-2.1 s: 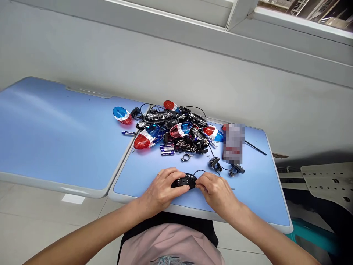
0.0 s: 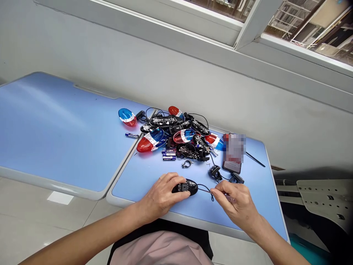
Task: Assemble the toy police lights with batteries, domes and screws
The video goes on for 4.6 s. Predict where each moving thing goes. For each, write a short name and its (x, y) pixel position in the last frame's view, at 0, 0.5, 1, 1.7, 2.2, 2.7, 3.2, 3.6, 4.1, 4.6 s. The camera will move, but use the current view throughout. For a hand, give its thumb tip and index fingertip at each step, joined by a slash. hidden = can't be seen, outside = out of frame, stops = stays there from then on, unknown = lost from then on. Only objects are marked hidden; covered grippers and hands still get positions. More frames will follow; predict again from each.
small red-handled screwdriver: (216, 193) (211, 196) (212, 195) (213, 192) (213, 191) (209, 193) (207, 191) (211, 190) (211, 190) (261, 187)
right hand: (213, 189)/(217, 200) (216, 201)/(213, 203) (215, 198)/(220, 202) (216, 194)/(222, 197) (211, 194)/(223, 194) (211, 198)/(215, 196) (222, 200)/(213, 195) (207, 189)/(214, 189) (207, 191)/(208, 190) (268, 168)/(257, 172)

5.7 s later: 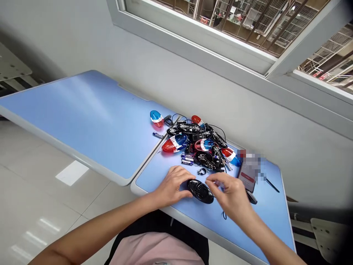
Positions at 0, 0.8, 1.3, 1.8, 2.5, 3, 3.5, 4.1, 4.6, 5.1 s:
toy police light with black base and red-blue dome: (200, 191) (190, 195) (190, 196) (191, 193) (184, 192) (187, 191) (198, 192) stops
small red-handled screwdriver: (216, 183) hidden hidden hidden hidden hidden (211, 191) (203, 193) (205, 191) (203, 186)
left hand: (195, 196)/(196, 181) (190, 202)/(192, 186) (191, 201)/(195, 186) (191, 197)/(193, 185) (191, 196)/(188, 194) (193, 194)/(192, 190) (193, 197)/(193, 184) (193, 199)/(193, 184) stops
right hand: (209, 180)/(206, 183) (196, 193)/(193, 191) (197, 191)/(193, 190) (196, 186)/(192, 190) (188, 192)/(191, 186) (192, 188)/(192, 189) (212, 191)/(209, 194) (203, 196)/(202, 199) (204, 191)/(202, 192) (203, 183)/(211, 190)

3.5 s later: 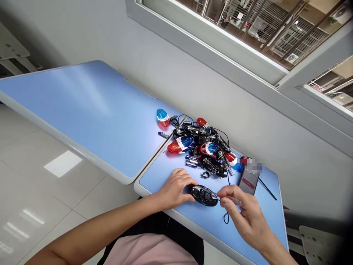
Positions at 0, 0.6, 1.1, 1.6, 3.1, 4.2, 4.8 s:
small red-handled screwdriver: (221, 197) (212, 198) (214, 196) (211, 190) (210, 188) (209, 194) (206, 189)
right hand: (222, 197)/(218, 199) (212, 202)/(210, 204) (213, 196)/(210, 197) (211, 188)/(218, 195) (211, 190)/(214, 189) (224, 195)/(217, 200) (210, 188)/(214, 192)

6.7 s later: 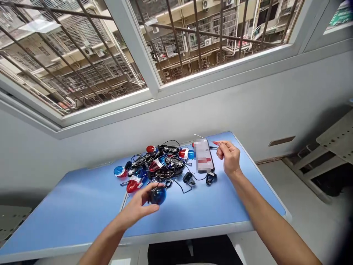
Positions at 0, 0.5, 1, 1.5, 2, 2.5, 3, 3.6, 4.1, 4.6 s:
toy police light with black base and red-blue dome: (157, 195) (159, 198) (159, 202) (165, 201) (169, 202) stops
small red-handled screwdriver: (215, 143) (209, 145) (205, 148) (203, 148) (208, 147) (214, 143) (208, 146) (202, 150) (204, 149) (202, 154)
left hand: (161, 205)/(164, 186) (164, 210)/(160, 190) (157, 191)/(165, 201) (164, 207)/(157, 186) (162, 211)/(167, 196) (159, 183)/(161, 182) (167, 185)/(166, 181) (163, 182)/(163, 186) (172, 181)/(171, 183) (165, 182)/(167, 181)
right hand: (220, 143)/(217, 145) (212, 145)/(211, 146) (208, 145)/(208, 148) (206, 147)/(205, 149) (212, 145)/(211, 147) (214, 142)/(215, 144) (210, 144)/(210, 146) (205, 148)/(205, 150) (206, 147)/(206, 149) (204, 151)/(204, 154)

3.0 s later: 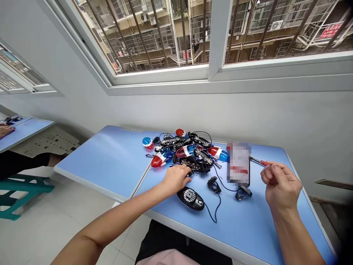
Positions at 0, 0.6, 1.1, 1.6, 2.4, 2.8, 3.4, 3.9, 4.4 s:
small red-handled screwdriver: (264, 163) (252, 164) (255, 164) (249, 168) (233, 175) (232, 175) (238, 167) (201, 173) hidden
black ring clamp: hidden hidden hidden hidden hidden hidden hidden (171, 172) (173, 165)
left hand: (189, 179)/(189, 174) (190, 176)/(188, 180) (195, 177)/(194, 178) (189, 175)/(190, 174) (183, 174)/(186, 172) (185, 174)/(187, 173) (183, 165)/(181, 168) (184, 158)/(180, 163) (184, 153)/(184, 156)
right hand: (271, 163)/(266, 164) (258, 164)/(254, 165) (262, 164)/(258, 165) (254, 166)/(250, 168) (236, 172)/(234, 176) (236, 172)/(234, 176) (244, 167)/(241, 167) (194, 151)/(197, 157) (185, 155)/(185, 156)

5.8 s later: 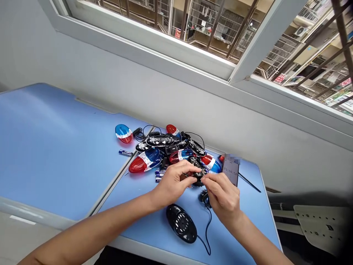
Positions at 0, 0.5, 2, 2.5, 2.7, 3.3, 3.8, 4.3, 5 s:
small red-handled screwdriver: hidden hidden hidden (225, 206) (232, 227) (221, 247) (216, 244) (213, 244) (210, 251)
black ring clamp: (197, 177) (195, 173) (192, 174) (191, 204) (189, 216) (186, 222) stops
left hand: (197, 178)/(203, 173) (194, 175)/(199, 166) (191, 177)/(193, 167) (188, 205)/(192, 198) (186, 219)/(190, 212) (184, 224)/(187, 220) (185, 225)/(190, 221) stops
right hand: (209, 183)/(199, 182) (205, 180)/(194, 178) (212, 175)/(209, 173) (229, 199)/(226, 193) (237, 221)/(238, 215) (224, 252)/(232, 262) (221, 244)/(221, 247) (216, 244)/(217, 247) (213, 251)/(213, 259)

